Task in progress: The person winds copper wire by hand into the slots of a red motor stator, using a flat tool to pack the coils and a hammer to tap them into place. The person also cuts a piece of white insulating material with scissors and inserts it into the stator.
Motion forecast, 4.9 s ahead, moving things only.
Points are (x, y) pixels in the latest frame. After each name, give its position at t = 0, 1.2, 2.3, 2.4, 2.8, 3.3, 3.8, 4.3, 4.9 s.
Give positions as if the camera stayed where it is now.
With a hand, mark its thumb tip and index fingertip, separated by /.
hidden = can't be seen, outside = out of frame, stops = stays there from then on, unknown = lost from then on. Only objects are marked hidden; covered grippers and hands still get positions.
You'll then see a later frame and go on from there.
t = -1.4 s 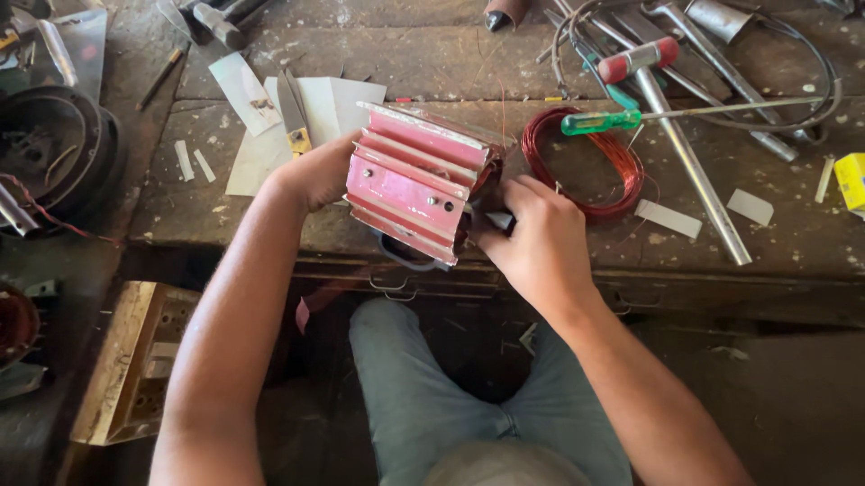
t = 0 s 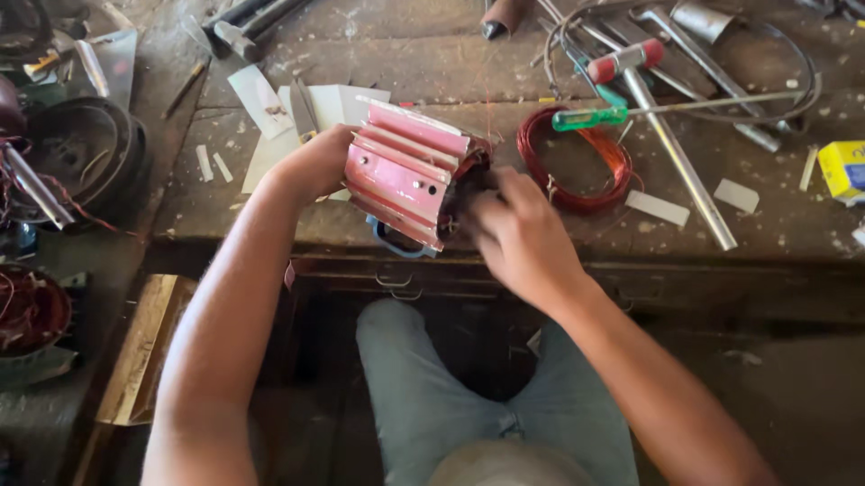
red finned motor stator: (414, 175) (411, 168) (411, 176) (413, 173) (437, 183) (428, 162) (431, 160) (421, 156) (410, 194)
left hand: (379, 164)/(389, 154) (378, 156)/(388, 154) (379, 166)/(387, 158) (384, 160)/(394, 149) (504, 139)/(481, 110) (431, 261)/(433, 217) (409, 228)/(399, 219) (401, 229)/(393, 223) (457, 157)/(428, 88)
right hand: (466, 222)/(471, 204) (451, 247)/(450, 214) (459, 246)/(442, 213) (454, 244)/(447, 215) (460, 248)/(467, 222) (440, 251)/(440, 210) (430, 243)/(447, 210) (431, 239)/(444, 206) (511, 309)/(524, 293)

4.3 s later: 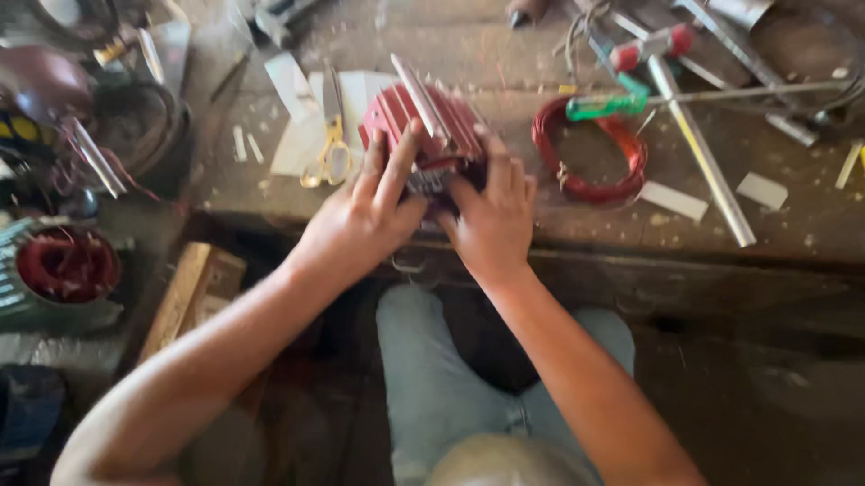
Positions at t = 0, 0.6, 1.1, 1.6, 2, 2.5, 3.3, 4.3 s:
red finned motor stator: (427, 135) (415, 171) (398, 181) (376, 157) (380, 153) (380, 152) (384, 178) (422, 158)
red-tipped hammer with steel handle: (684, 117) (684, 117) (684, 117) (684, 117) (684, 117) (684, 117) (713, 100) (494, 229)
green-handled long screwdriver: (662, 100) (662, 100) (662, 100) (662, 100) (662, 100) (662, 100) (702, 61) (670, 178)
left hand: (403, 204)/(395, 198) (459, 135)/(432, 67) (384, 127)/(353, 97) (423, 244)/(401, 203) (427, 241)/(402, 209) (411, 246)/(396, 212) (387, 175)/(383, 132) (430, 48)/(440, 45)
right hand: (436, 217)/(448, 185) (502, 283)/(514, 267) (432, 251)/(426, 216) (427, 227)/(412, 196) (435, 212)/(431, 189) (452, 236)/(448, 199) (724, 162)/(722, 113) (493, 272)/(463, 240)

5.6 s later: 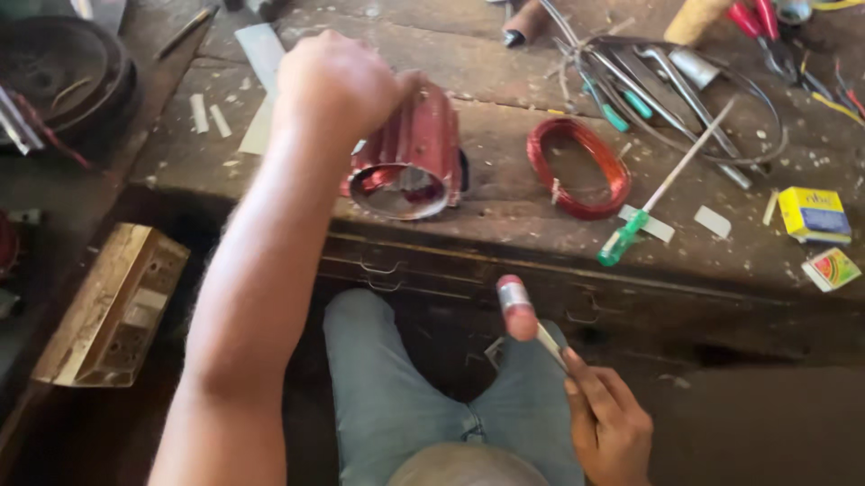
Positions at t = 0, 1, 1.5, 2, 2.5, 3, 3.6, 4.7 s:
red finned motor stator: (408, 151) (455, 104) (415, 87) (398, 91) (397, 83) (390, 79) (368, 142) (389, 153)
red-tipped hammer with steel handle: (549, 343) (553, 254) (529, 231) (477, 198) (465, 190) (477, 220) (753, 222) (760, 238)
left hand: (407, 85)/(367, 82) (429, 140)/(430, 121) (406, 112)/(426, 105) (373, 75)/(394, 83) (369, 74)/(390, 91) (357, 92)/(377, 105) (377, 201)/(317, 109) (517, 246)/(519, 184)
right hand: (567, 379)/(569, 349) (576, 311)/(577, 275) (541, 265)/(536, 236) (517, 245)/(502, 213) (510, 244)/(491, 210) (508, 275)/(506, 253) (757, 271)/(768, 238) (627, 150)/(618, 150)

